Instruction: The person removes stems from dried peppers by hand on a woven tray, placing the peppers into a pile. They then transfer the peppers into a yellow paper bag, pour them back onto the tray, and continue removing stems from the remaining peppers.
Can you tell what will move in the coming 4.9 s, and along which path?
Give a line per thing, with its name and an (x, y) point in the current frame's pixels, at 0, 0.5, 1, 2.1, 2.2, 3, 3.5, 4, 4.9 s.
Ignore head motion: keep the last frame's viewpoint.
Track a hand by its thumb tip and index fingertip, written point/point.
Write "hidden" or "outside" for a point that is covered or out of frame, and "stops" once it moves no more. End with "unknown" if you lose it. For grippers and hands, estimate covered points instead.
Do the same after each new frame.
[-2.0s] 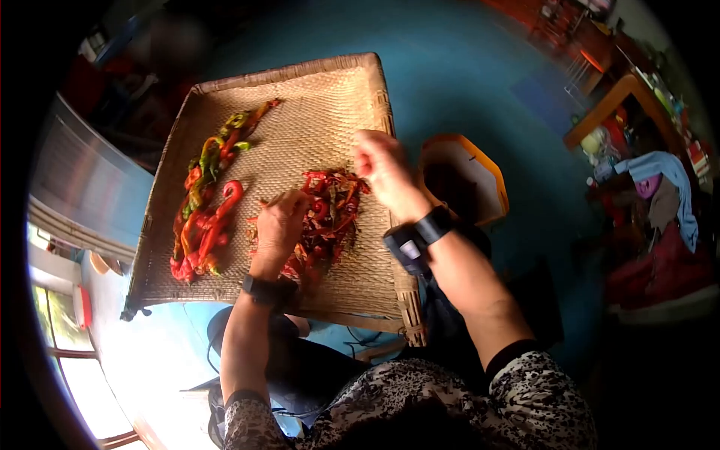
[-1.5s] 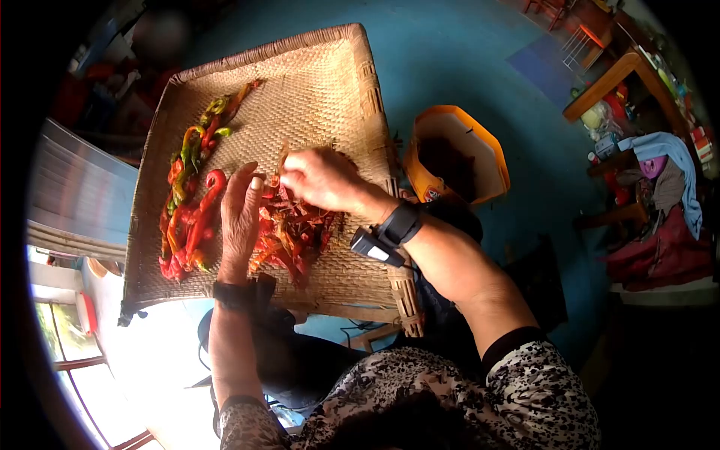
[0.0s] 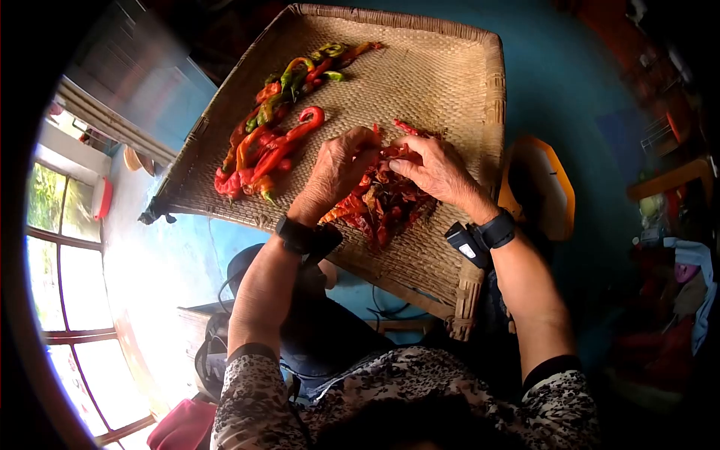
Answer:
tapered orange-red dried pepper: hidden hidden hidden hidden hidden hidden (413, 154) (498, 110) hidden
left hand: (376, 150)/(376, 141) (363, 149)/(365, 135) (376, 156)/(378, 150) (360, 175)/(365, 164) (363, 174)/(366, 166) (387, 140)/(388, 142) (391, 134)/(391, 129) (353, 161)/(358, 138) (389, 154)/(389, 140)
right hand: (396, 161)/(400, 146) (448, 121)/(445, 121) (523, 130)/(526, 117) (505, 128)/(507, 111) (460, 142)/(456, 129) (411, 152)/(414, 146) (467, 141)/(471, 125) (501, 118)/(504, 119) (387, 145)/(398, 143)

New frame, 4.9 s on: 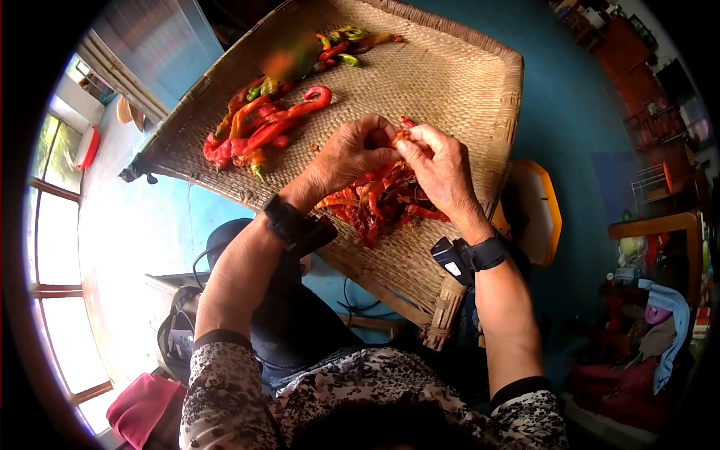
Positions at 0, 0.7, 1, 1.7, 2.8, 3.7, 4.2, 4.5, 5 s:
pile of dried red peppers: (380, 197) (380, 197) (380, 197) (380, 197) (380, 197) (380, 197) (415, 171) (405, 180) (399, 196)
left hand: (398, 151)/(400, 137) (407, 146)/(411, 134) (417, 145)/(420, 132) (398, 143)/(398, 139) (370, 169)/(373, 160) (435, 164)/(433, 139) (417, 189)/(419, 177) (409, 186)/(403, 181) (403, 179)/(394, 167)
right hand: (398, 141)/(408, 141) (498, 150)/(506, 135) (422, 156)/(428, 153) (490, 149)/(491, 145) (502, 160)/(506, 148) (465, 148)/(465, 127) (510, 142)/(516, 123) (447, 140)/(441, 116) (423, 156)/(414, 149)

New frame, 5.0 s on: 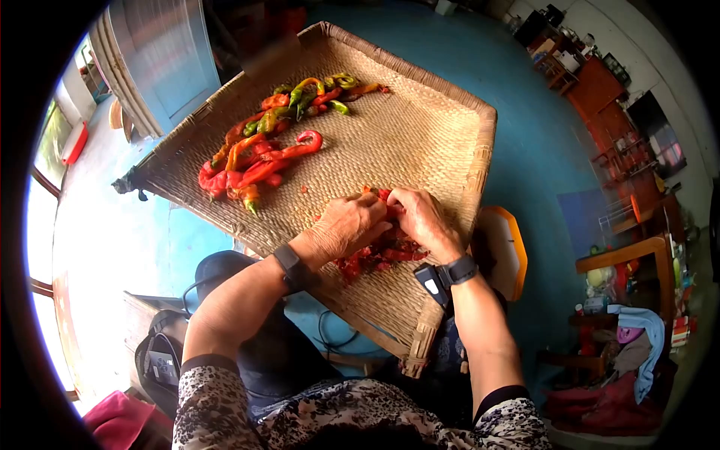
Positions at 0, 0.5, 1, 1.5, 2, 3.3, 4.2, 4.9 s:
pile of dried red peppers: (377, 242) (377, 242) (377, 242) (377, 242) (393, 235) (388, 241) stops
thin pale dried pepper: (390, 209) (483, 201) hidden hidden hidden hidden hidden hidden
slender orange dried pepper: hidden hidden hidden hidden hidden hidden (410, 199) (520, 195)
left hand: (387, 225)/(379, 213) (392, 210)/(404, 193) (397, 180)/(402, 170) (389, 188)/(391, 175) (385, 236)/(390, 223) (409, 222)/(404, 210) (409, 202)/(407, 203) (387, 219)/(394, 189)
right hand: (403, 204)/(396, 198) (495, 193)/(494, 190) (455, 193)/(460, 184) (435, 183)/(431, 190) (467, 196)/(472, 187) (426, 215)/(429, 211) (409, 212)/(409, 194) (512, 210)/(521, 202)

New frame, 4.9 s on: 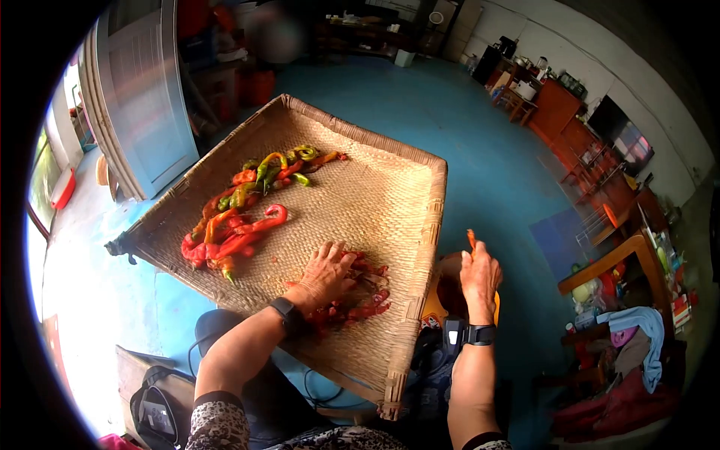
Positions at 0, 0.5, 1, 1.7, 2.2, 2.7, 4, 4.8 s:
curved orange-red dried pepper: hidden hidden hidden hidden (362, 273) (482, 242) hidden hidden
left hand: (350, 280)/(353, 252) (355, 281)/(352, 273) (345, 286)/(343, 279) (361, 280)/(364, 267) (361, 287)/(362, 272) (357, 285)/(361, 275) (361, 300)/(363, 288) (355, 261)/(354, 263)
right hand: (465, 255)/(473, 246) (362, 280)/(359, 264) (419, 239)/(420, 241) (371, 277)/(373, 265) (365, 278)/(370, 276) (492, 244)/(492, 253) (469, 252)/(473, 241) (357, 270)/(349, 252)

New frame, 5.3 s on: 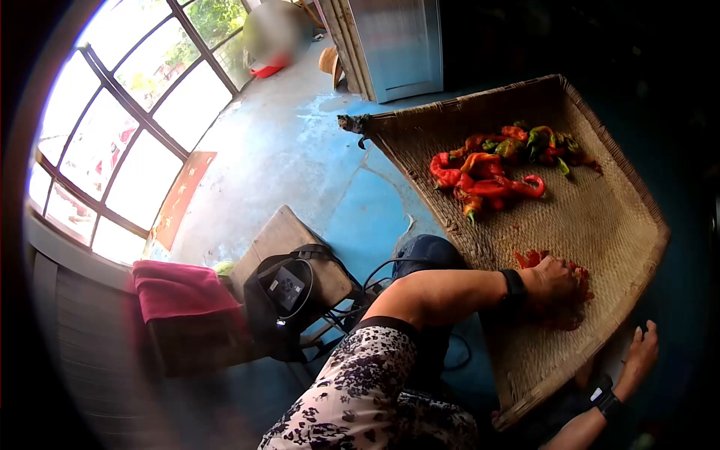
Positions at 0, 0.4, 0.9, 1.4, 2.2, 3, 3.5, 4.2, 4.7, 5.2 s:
long mottled dried red pepper: hidden hidden (578, 290) (645, 315) hidden hidden hidden hidden hidden hidden
small dried red pepper: hidden hidden hidden hidden hidden (577, 275) (588, 289) hidden hidden hidden
dried red pepper: hidden hidden hidden hidden hidden hidden hidden (587, 289) (639, 318) hidden
left hand: (563, 309)/(572, 276) (569, 295)/(574, 269) (584, 267)/(583, 266) (575, 273)/(583, 263) (575, 293)/(580, 285) (577, 281)/(577, 276) (581, 292)/(583, 284) (577, 287)/(578, 281) (550, 304)/(554, 295) (584, 292)/(588, 285)
right hand: (644, 327)/(652, 318) (572, 305)/(578, 289) (582, 299)/(586, 293) (652, 309)/(648, 314) (577, 303)/(586, 298) (637, 329)/(645, 325) (596, 286)/(600, 284) (592, 300)/(601, 286) (647, 316)/(648, 318) (585, 298)/(590, 291)

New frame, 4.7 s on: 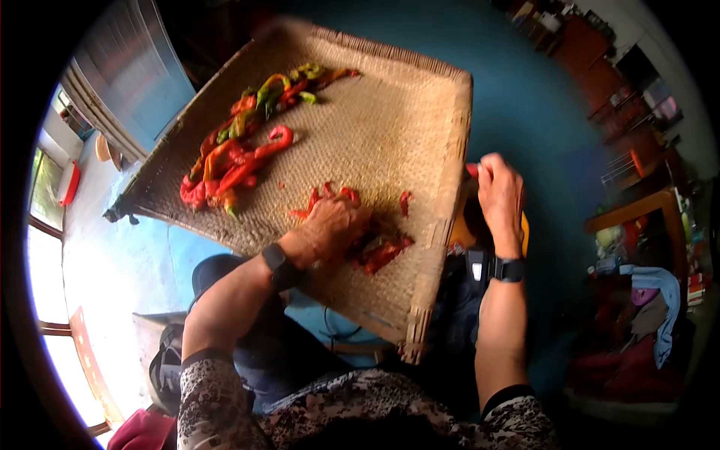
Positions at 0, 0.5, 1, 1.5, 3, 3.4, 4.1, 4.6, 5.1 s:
thin dried red pepper: hidden hidden hidden hidden hidden hidden (364, 207) (370, 200) (494, 154)
left hand: (362, 227)/(359, 217) (376, 196)/(377, 186) (368, 209)/(368, 191) (371, 196)/(374, 185) (344, 206)/(343, 181) (342, 209)/(340, 197) (367, 193)/(365, 189) (372, 189)/(371, 182) (366, 199)/(367, 180)
right hand: (482, 163)/(486, 164) (384, 200)/(387, 189) (383, 202)/(385, 198) (464, 170)/(471, 160) (440, 156)/(441, 154) (478, 167)/(480, 157) (363, 216)/(368, 206) (372, 200)/(364, 212) (491, 159)/(493, 163)

